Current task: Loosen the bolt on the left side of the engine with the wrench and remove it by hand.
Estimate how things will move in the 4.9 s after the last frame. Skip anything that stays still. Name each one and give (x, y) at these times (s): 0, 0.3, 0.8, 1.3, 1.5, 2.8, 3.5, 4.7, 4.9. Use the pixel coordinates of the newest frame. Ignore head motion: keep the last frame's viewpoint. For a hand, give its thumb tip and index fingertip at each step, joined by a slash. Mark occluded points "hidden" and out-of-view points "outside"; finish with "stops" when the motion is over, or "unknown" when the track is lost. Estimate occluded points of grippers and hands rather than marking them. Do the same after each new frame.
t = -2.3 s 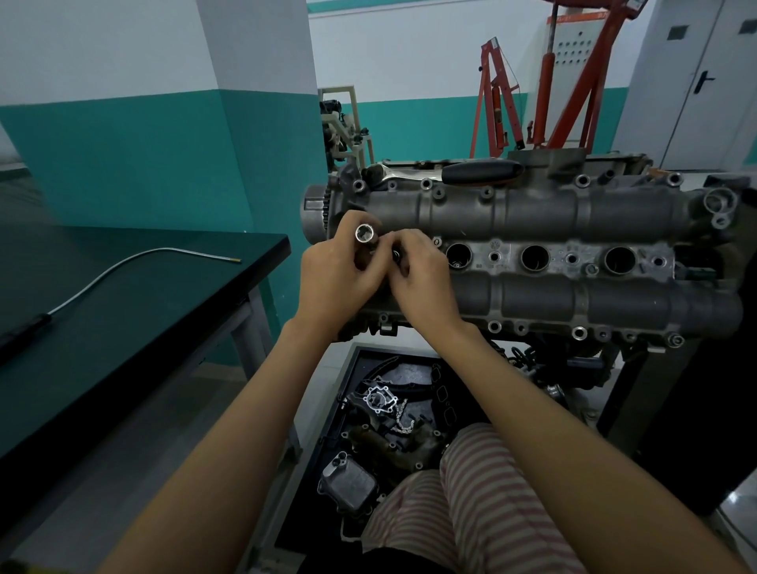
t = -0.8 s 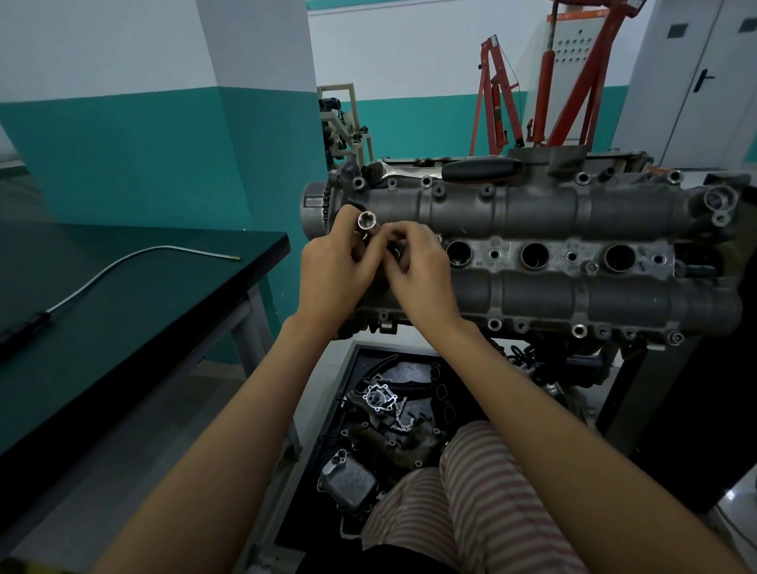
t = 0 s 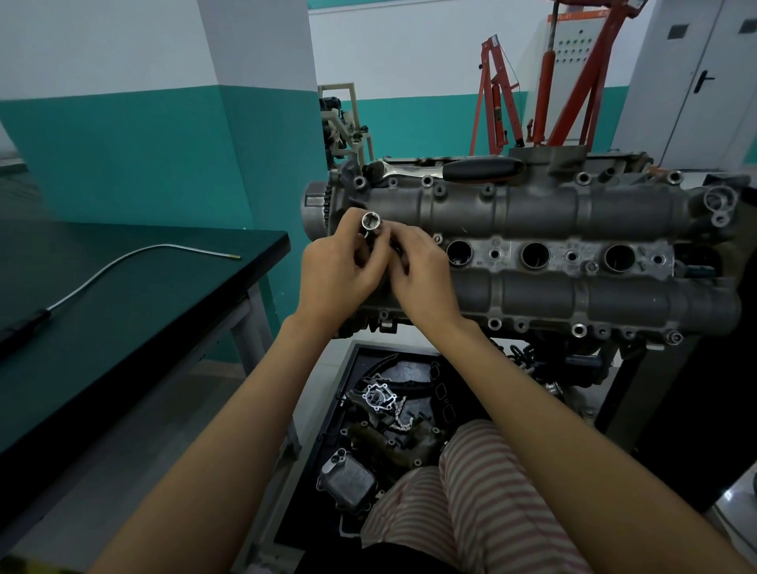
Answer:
right hand: (386, 247)/(380, 221) (388, 249)/(382, 236) (387, 249)/(383, 238) (387, 248)/(383, 239) (380, 250)/(388, 232) (384, 248)/(386, 223) (384, 250)/(378, 241) (388, 246)/(375, 228) (378, 248)/(387, 229)

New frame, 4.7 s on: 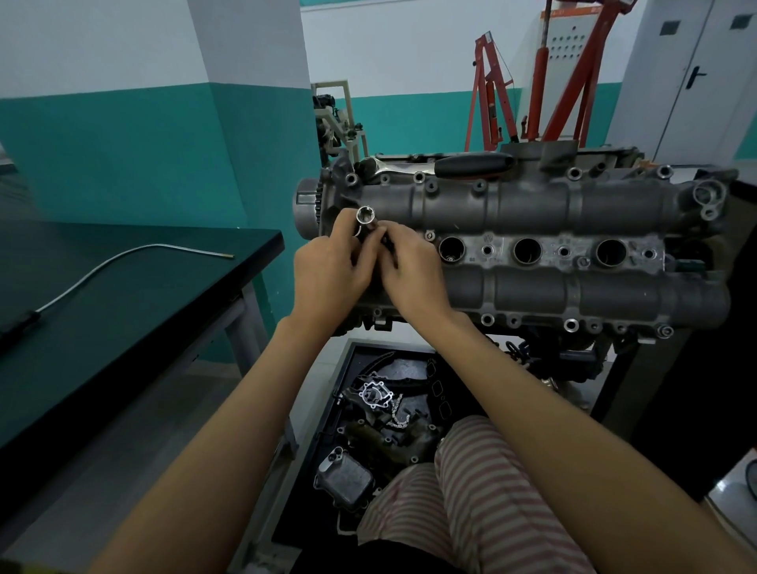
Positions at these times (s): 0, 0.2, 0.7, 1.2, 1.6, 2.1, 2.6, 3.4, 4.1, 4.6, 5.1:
left hand: (375, 228)/(361, 227) (380, 225)/(356, 232) (378, 225)/(364, 224) (380, 229)/(367, 226) (383, 227)/(357, 241) (377, 226)/(355, 236) (376, 225)/(362, 233) (379, 225)/(357, 235) (385, 227)/(357, 239) (381, 224)/(355, 238) (378, 227)/(361, 225)
right hand: (380, 243)/(368, 225) (371, 245)/(379, 227) (369, 247)/(369, 236) (374, 244)/(369, 237) (368, 246)/(380, 235) (372, 247)/(371, 227) (378, 245)/(373, 233) (372, 245)/(377, 222) (376, 247)/(381, 236) (373, 248)/(376, 229) (382, 248)/(371, 229)

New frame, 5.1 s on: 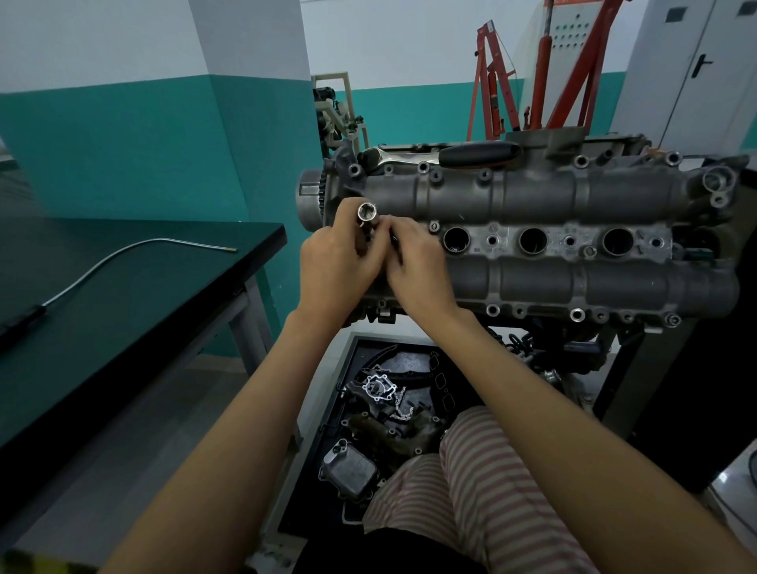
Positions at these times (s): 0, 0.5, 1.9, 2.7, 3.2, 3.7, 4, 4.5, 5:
right hand: (386, 239)/(375, 220) (377, 238)/(387, 217) (379, 237)/(381, 224) (383, 239)/(376, 221) (382, 237)/(378, 207) (377, 237)/(390, 201) (383, 236)/(378, 221) stops

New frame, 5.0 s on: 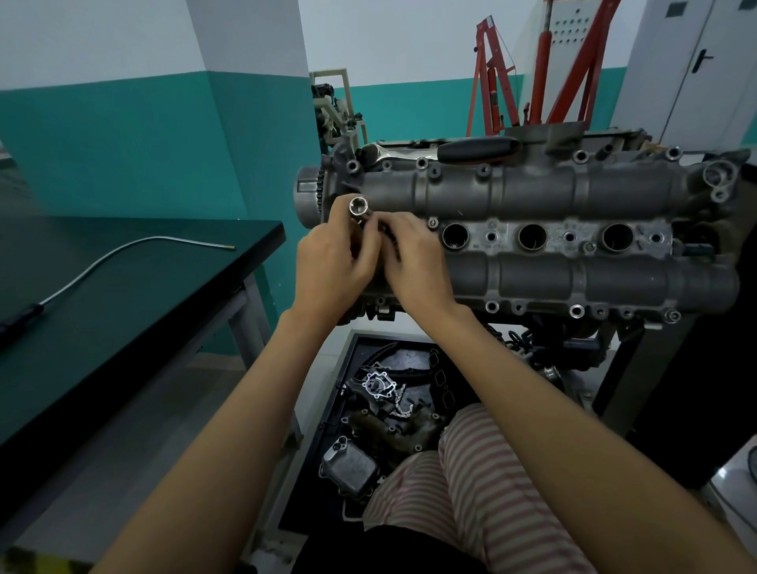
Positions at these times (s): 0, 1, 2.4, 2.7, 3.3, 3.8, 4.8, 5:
left hand: (371, 215)/(361, 206) (374, 215)/(362, 211) (382, 215)/(357, 227) (373, 215)/(362, 215) (375, 216)/(360, 224) (379, 215)/(359, 224) (383, 217)/(357, 227) (374, 217)/(363, 210)
right hand: (381, 234)/(375, 216) (382, 234)/(375, 224) (378, 235)/(383, 225) (382, 236)/(371, 216) (379, 234)/(377, 213) (385, 234)/(374, 220) (379, 234)/(384, 229) (381, 232)/(377, 229)

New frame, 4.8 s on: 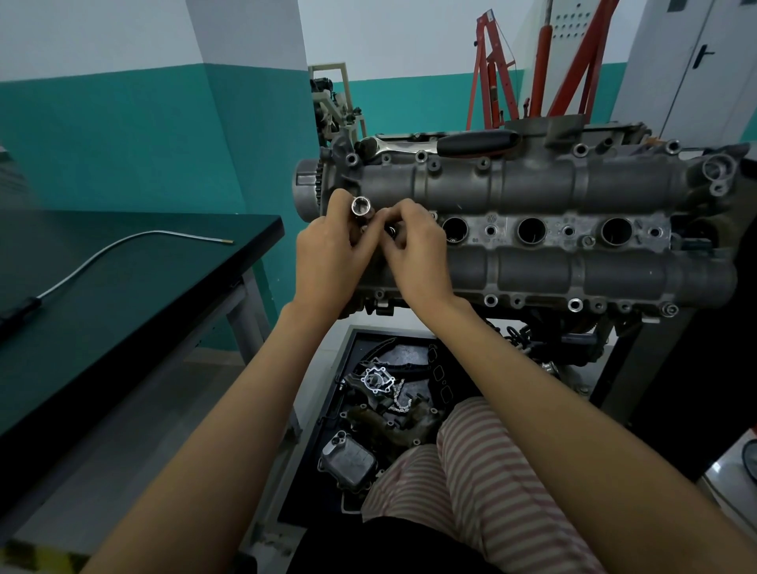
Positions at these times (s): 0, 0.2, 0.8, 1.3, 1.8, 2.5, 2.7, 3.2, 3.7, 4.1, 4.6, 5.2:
left hand: (382, 210)/(356, 220) (373, 210)/(362, 204) (370, 209)/(361, 196) (378, 208)/(361, 201) (377, 210)/(362, 205) (372, 208)/(360, 211) (386, 206)/(357, 221) (383, 208)/(358, 216) (380, 210)/(363, 203) (380, 207)/(363, 208) (372, 208)/(363, 197) (355, 200)/(349, 186)
right hand: (378, 228)/(383, 223) (380, 225)/(376, 222) (380, 227)/(371, 214) (378, 228)/(377, 222) (379, 229)/(377, 220) (373, 229)/(375, 196) (373, 231)/(380, 219) (376, 229)/(381, 218) (382, 227)/(375, 214) (381, 226)/(378, 211) (382, 228)/(376, 209) (378, 229)/(382, 191)

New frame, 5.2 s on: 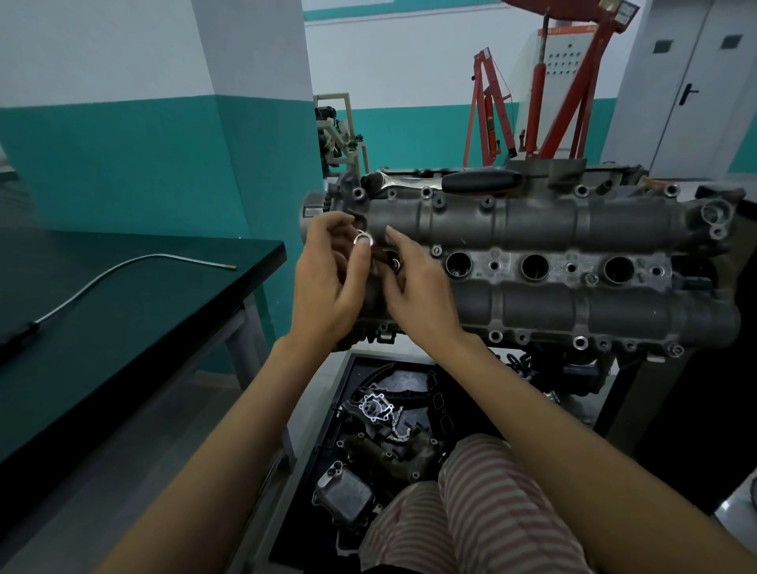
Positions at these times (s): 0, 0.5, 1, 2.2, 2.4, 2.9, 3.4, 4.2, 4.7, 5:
chrome socket extension bar: (365, 243) (366, 246) (371, 247) (364, 249) (366, 245) (370, 237) (377, 238) (379, 251) (375, 248) (373, 243)
left hand: (362, 236)/(357, 222) (331, 200)/(384, 193) (332, 204)/(368, 191) (345, 219)/(372, 204) (367, 261)/(377, 238) (342, 250)/(371, 237) (366, 221)/(390, 215) (357, 272)/(348, 236) (378, 257)/(380, 244) (389, 247)/(366, 252)
right hand: (383, 262)/(388, 225) (351, 250)/(372, 218) (370, 250)/(392, 212) (358, 274)/(372, 236) (370, 208)/(380, 187) (373, 224)/(364, 205) (379, 241)/(383, 221) (421, 194)/(404, 187) (373, 261)/(386, 253) (383, 264)/(372, 253)

